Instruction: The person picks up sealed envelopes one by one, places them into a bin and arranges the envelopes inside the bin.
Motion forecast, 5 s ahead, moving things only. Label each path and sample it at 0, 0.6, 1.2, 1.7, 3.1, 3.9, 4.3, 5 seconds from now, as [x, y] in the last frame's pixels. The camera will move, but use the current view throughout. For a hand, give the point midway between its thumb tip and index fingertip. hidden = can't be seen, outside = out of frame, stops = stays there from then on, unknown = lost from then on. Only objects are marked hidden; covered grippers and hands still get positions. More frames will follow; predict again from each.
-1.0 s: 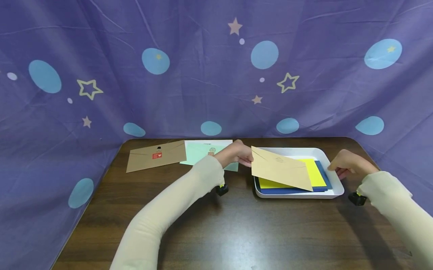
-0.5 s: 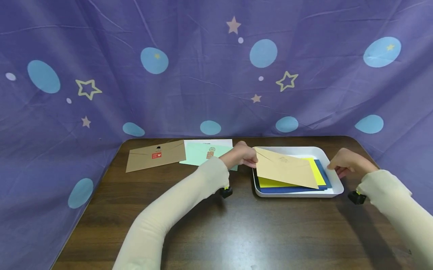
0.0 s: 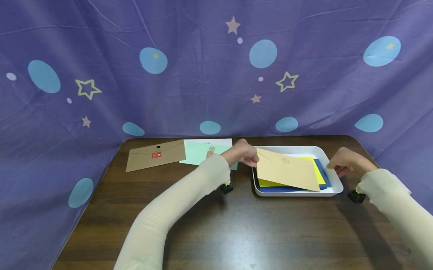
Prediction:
light tan envelope: [286, 169] [289, 170] [291, 171] [292, 174] [294, 178] stops
left hand: [253, 160] [254, 162] [255, 166] [255, 167] stops

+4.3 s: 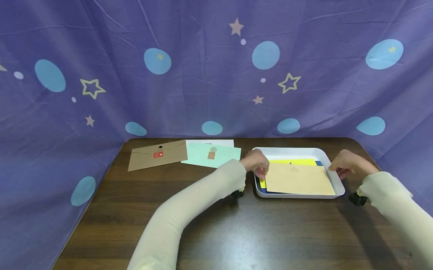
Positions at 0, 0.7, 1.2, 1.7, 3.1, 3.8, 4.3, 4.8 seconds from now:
left hand: [259, 172] [259, 170] [260, 164] [251, 154] [168, 134] [140, 144] [133, 150] [137, 153]

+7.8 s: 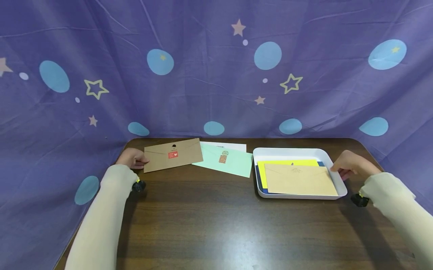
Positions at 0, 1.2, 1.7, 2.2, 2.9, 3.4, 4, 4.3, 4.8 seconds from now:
brown envelope with red sticker: [173, 154] [178, 155] [183, 154] [204, 153] [224, 158] [241, 157] [256, 159] [260, 159] [263, 161]
left hand: [143, 161] [147, 160] [153, 158] [172, 149] [189, 148] [205, 147] [221, 150] [225, 150] [231, 153]

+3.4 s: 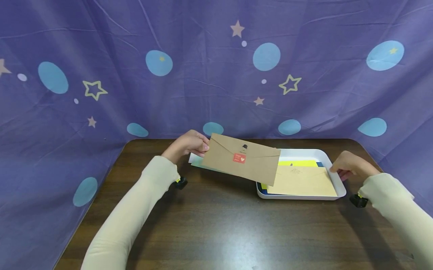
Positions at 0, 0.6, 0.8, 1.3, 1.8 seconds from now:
brown envelope with red sticker: [240, 158] [255, 160] [259, 160] [262, 161] [266, 162]
left hand: [205, 148] [220, 150] [225, 151] [230, 154] [234, 156]

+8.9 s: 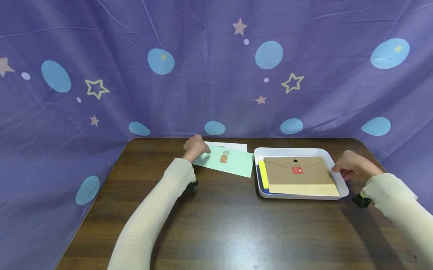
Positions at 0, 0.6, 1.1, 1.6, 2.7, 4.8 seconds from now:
left hand: [201, 151] [196, 151] [196, 152] [196, 152] [196, 153] [186, 151]

